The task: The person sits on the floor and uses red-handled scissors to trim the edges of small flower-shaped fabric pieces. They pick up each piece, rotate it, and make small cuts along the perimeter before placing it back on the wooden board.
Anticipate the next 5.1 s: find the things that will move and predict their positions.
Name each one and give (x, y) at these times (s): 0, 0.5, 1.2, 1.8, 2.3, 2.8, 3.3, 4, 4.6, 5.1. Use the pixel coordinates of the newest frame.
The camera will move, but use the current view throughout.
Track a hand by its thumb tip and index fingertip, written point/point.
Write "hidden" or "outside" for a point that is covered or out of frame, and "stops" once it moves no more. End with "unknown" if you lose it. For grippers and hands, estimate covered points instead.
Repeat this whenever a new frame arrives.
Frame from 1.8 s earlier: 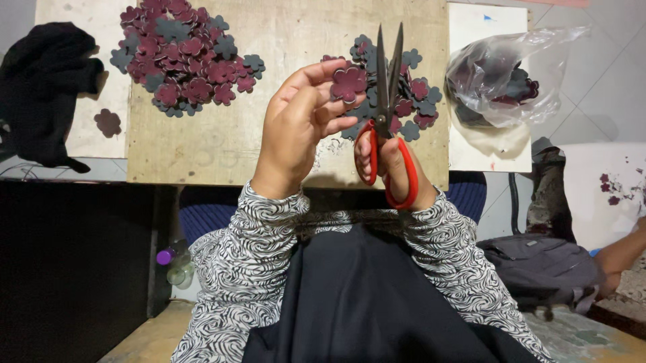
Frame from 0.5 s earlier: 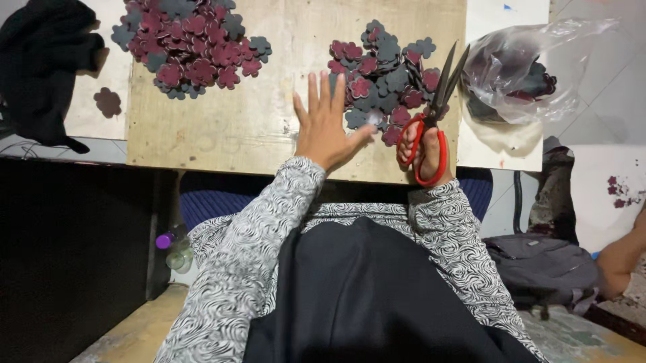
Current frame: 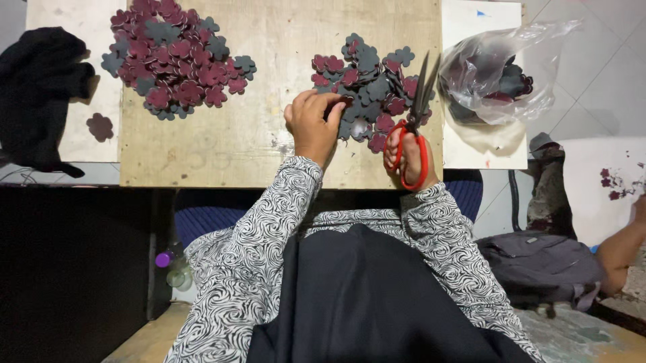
red-handled scissors: (413, 125) (456, 33) (398, 111) (387, 128) (379, 127) (373, 122) (380, 131) (381, 132) (384, 131) (392, 133)
maroon fabric flower with white outline: (343, 99) (374, 43) (364, 62) (381, 78) (372, 80) (362, 75) (369, 87) (372, 91) (374, 92) (384, 104)
left hand: (343, 106)/(337, 98) (361, 48)/(360, 23) (353, 72)/(346, 54) (373, 89)/(349, 52) (364, 91)/(337, 57) (359, 84)/(344, 61) (365, 93)/(358, 90) (368, 95)/(363, 89) (370, 95)/(365, 91) (381, 107)/(377, 96)
right hand: (408, 134)/(396, 144) (393, 60)/(417, 48) (365, 141)/(370, 117) (367, 170)/(350, 127) (368, 164)/(347, 128) (374, 159)/(356, 148) (379, 171)/(346, 127) (388, 176)/(348, 133) (394, 175)/(345, 141) (404, 176)/(354, 144)

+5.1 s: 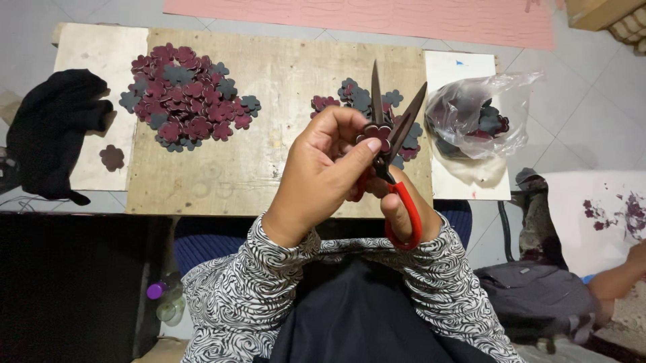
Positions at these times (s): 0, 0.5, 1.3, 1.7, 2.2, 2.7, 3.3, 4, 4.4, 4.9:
red-handled scissors: (384, 164) (384, 164) (379, 161) (382, 163) (379, 167) (383, 163) (380, 163) (378, 160) (390, 142) (383, 155)
maroon fabric flower with white outline: (376, 139) (378, 145) (377, 142) (382, 143) (378, 149) (386, 143) (384, 140) (374, 134) (363, 111) (375, 118)
left hand: (373, 141)/(369, 132) (374, 143)/(371, 143) (369, 137)/(364, 140) (373, 137)/(367, 145) (373, 139)/(366, 146) (379, 139)/(376, 143) (376, 135)/(372, 143) (363, 131)/(361, 132) (359, 114)/(355, 104) (369, 117)/(371, 111)
right hand: (394, 203)/(349, 174) (391, 206)/(350, 173) (383, 204)/(347, 170) (385, 209)/(352, 162) (379, 211)/(348, 170) (381, 201)/(350, 177) (386, 199)/(354, 178) (385, 195)/(359, 183) (397, 169)/(365, 170) (389, 197)/(351, 163)

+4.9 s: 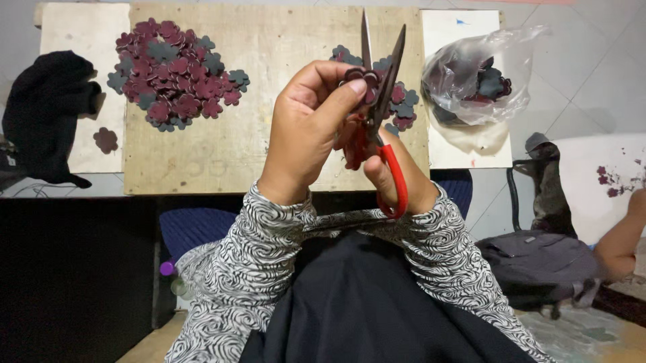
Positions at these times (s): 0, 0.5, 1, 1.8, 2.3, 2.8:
maroon fabric flower with white outline: (362, 86) (367, 105) (377, 108) (373, 103) (356, 99) (352, 99)
left hand: (355, 85)/(358, 78) (365, 99)/(359, 98) (371, 102)/(364, 106) (366, 98)/(359, 103) (354, 93)/(349, 90) (350, 91)/(348, 89)
right hand: (377, 167)/(343, 135) (371, 174)/(341, 140) (379, 176)/(347, 143) (372, 166)/(348, 147) (370, 165)/(354, 155) (370, 167)/(359, 161)

